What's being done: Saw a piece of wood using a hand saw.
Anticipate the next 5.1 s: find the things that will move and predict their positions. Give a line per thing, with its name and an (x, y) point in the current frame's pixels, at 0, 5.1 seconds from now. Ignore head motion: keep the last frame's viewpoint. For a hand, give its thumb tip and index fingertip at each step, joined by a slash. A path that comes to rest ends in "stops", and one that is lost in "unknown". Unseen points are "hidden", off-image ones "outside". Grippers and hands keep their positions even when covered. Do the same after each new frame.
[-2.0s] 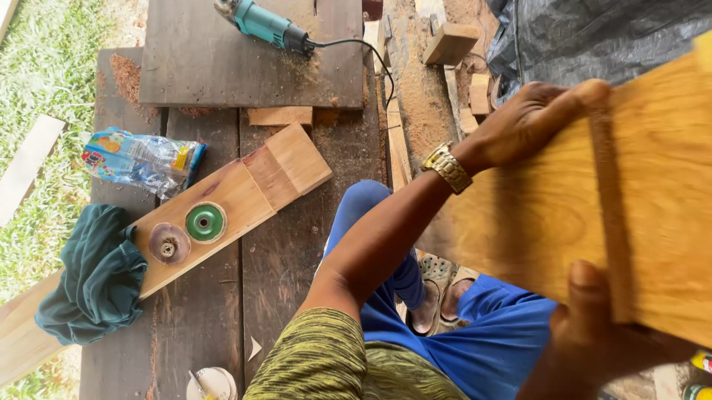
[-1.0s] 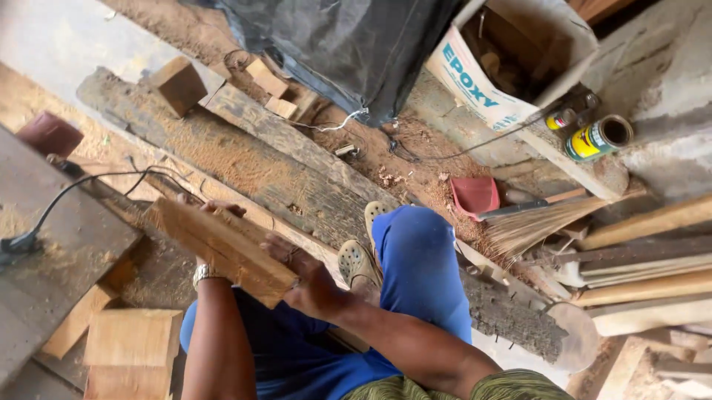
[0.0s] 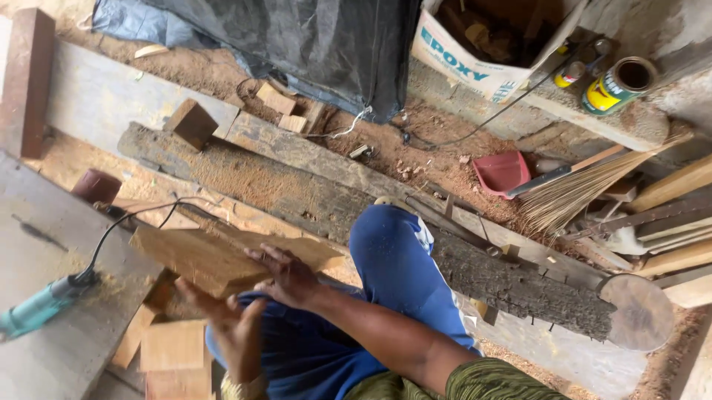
notched yellowish wooden plank: (222, 258) (161, 232)
left hand: (263, 294)/(178, 279) (315, 340)/(306, 296)

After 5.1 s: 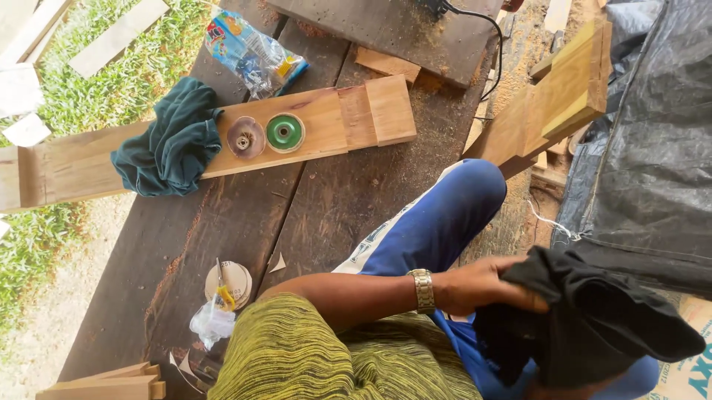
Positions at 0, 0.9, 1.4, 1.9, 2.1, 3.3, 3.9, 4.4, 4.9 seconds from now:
black cloth: (584, 320) (497, 314) (471, 298) hidden hidden hidden hidden hidden hidden
wooden frame saw: hidden hidden hidden hidden hidden hidden (473, 389) (537, 341) outside
left hand: (533, 305)/(553, 280) (507, 300)/(537, 261) (458, 367)/(467, 361) (390, 174)/(401, 161) (356, 140)/(366, 118) (563, 222)/(603, 225) (516, 153)/(518, 132) (522, 173)/(530, 112) (515, 186)/(528, 137)

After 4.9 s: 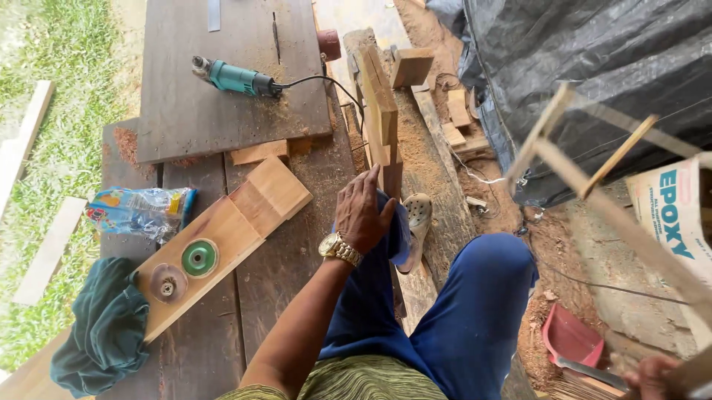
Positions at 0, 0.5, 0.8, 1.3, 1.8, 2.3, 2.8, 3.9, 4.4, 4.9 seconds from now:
wooden frame saw: (617, 159) (626, 148) (555, 142) (550, 125) (554, 125) (537, 116) (520, 104) (512, 102) (570, 181) (526, 119)
left hand: (394, 203)/(375, 163) (382, 203)/(373, 174) (381, 200)/(373, 177) (380, 197)/(373, 174) (370, 145)/(366, 132) (377, 114)/(367, 95) (414, 154)/(376, 129) (405, 154)/(370, 120) (403, 158)/(369, 122) (405, 160)/(371, 125)
right hand: (688, 369)/(698, 361) (560, 324)/(568, 324) (494, 271)/(509, 268) (484, 260)/(501, 258) (495, 250)/(501, 247) (486, 223)/(494, 213) (471, 191)/(476, 188) (473, 179)/(473, 184) (554, 349)/(546, 343) (482, 204)/(480, 209)

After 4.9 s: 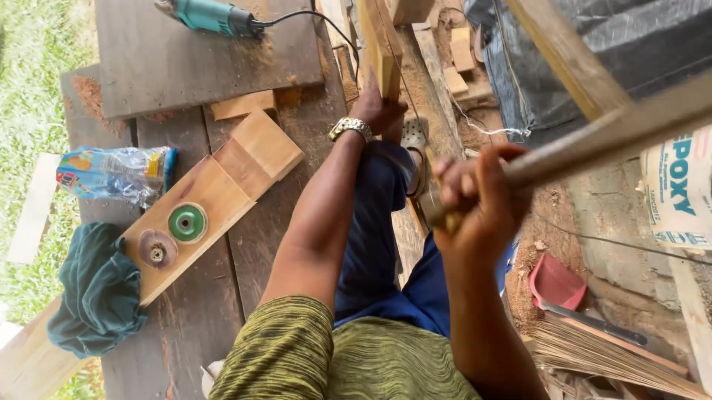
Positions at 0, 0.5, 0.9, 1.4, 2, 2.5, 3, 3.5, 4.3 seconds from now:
notched yellowish wooden plank: (382, 56) (383, 62) (384, 70) (380, 57) (381, 65) (377, 58) (378, 49) (377, 68) (381, 64)
wooden frame saw: (562, 61) (585, 116) (569, 100) (548, 74) (592, 143) (549, 54) (545, 46) (585, 137) (579, 119)
right hand: (498, 166)/(494, 172) (522, 265)/(523, 262) (503, 212)/(507, 208) (488, 192)/(492, 196) (547, 323)/(542, 315) (489, 165)/(491, 167) (489, 165)/(487, 180) (540, 295)/(543, 289) (541, 280)/(534, 282)

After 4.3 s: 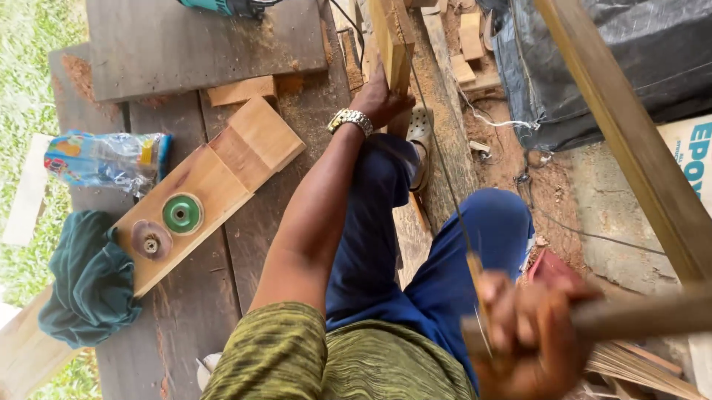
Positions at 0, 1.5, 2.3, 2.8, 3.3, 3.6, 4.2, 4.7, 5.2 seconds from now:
notched yellowish wooden plank: (393, 50) (394, 50) (393, 51) (389, 36) (396, 51) (390, 33) (391, 37) (390, 37) (390, 29)
wooden frame saw: (623, 128) (615, 105) (611, 115) (568, 28) (612, 148) (567, 26) (595, 78) (625, 118) (585, 22)
right hand: (567, 299)/(560, 300) (542, 245)/(531, 254) (538, 254)/(534, 259) (482, 130)/(490, 130) (546, 329)/(545, 317) (484, 131)/(488, 133) (516, 211)/(518, 214) (552, 289)/(554, 283) (500, 127)/(504, 131)

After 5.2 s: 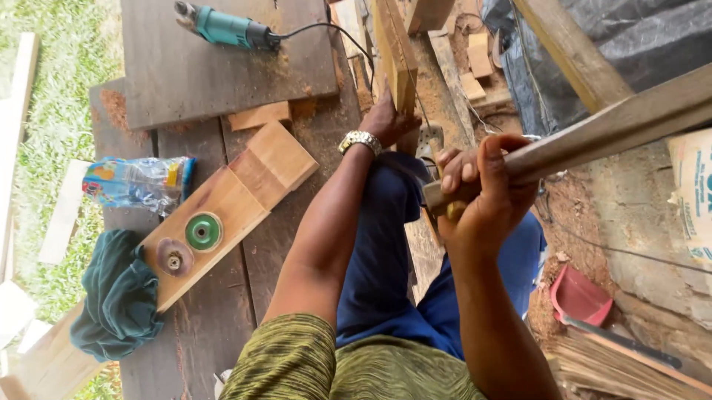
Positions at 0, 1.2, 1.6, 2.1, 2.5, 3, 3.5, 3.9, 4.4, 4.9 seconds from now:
notched yellowish wooden plank: (396, 61) (397, 77) (394, 72) (397, 76) (396, 74) (395, 59) (398, 74) (395, 67) (395, 70) (393, 81)
wooden frame saw: (567, 58) (614, 170) (580, 87) (568, 124) (611, 141) (555, 47) (614, 154) (576, 70) (581, 133) (606, 187)
left hand: (419, 123)/(381, 75) (418, 121)/(383, 77) (418, 122)/(381, 78) (419, 122)/(378, 74) (416, 124)/(380, 78) (420, 122)/(379, 74) (421, 123)/(377, 75) (418, 123)/(398, 96) (417, 118)/(380, 76) (414, 121)/(393, 93)
right hand: (496, 153)/(501, 156) (548, 342)/(557, 324) (503, 194)/(505, 198) (497, 238)/(503, 246) (552, 291)/(549, 295) (484, 133)/(486, 136) (556, 331)/(558, 318) (488, 156)/(497, 154) (504, 257)/(516, 256) (535, 347)/(545, 340)

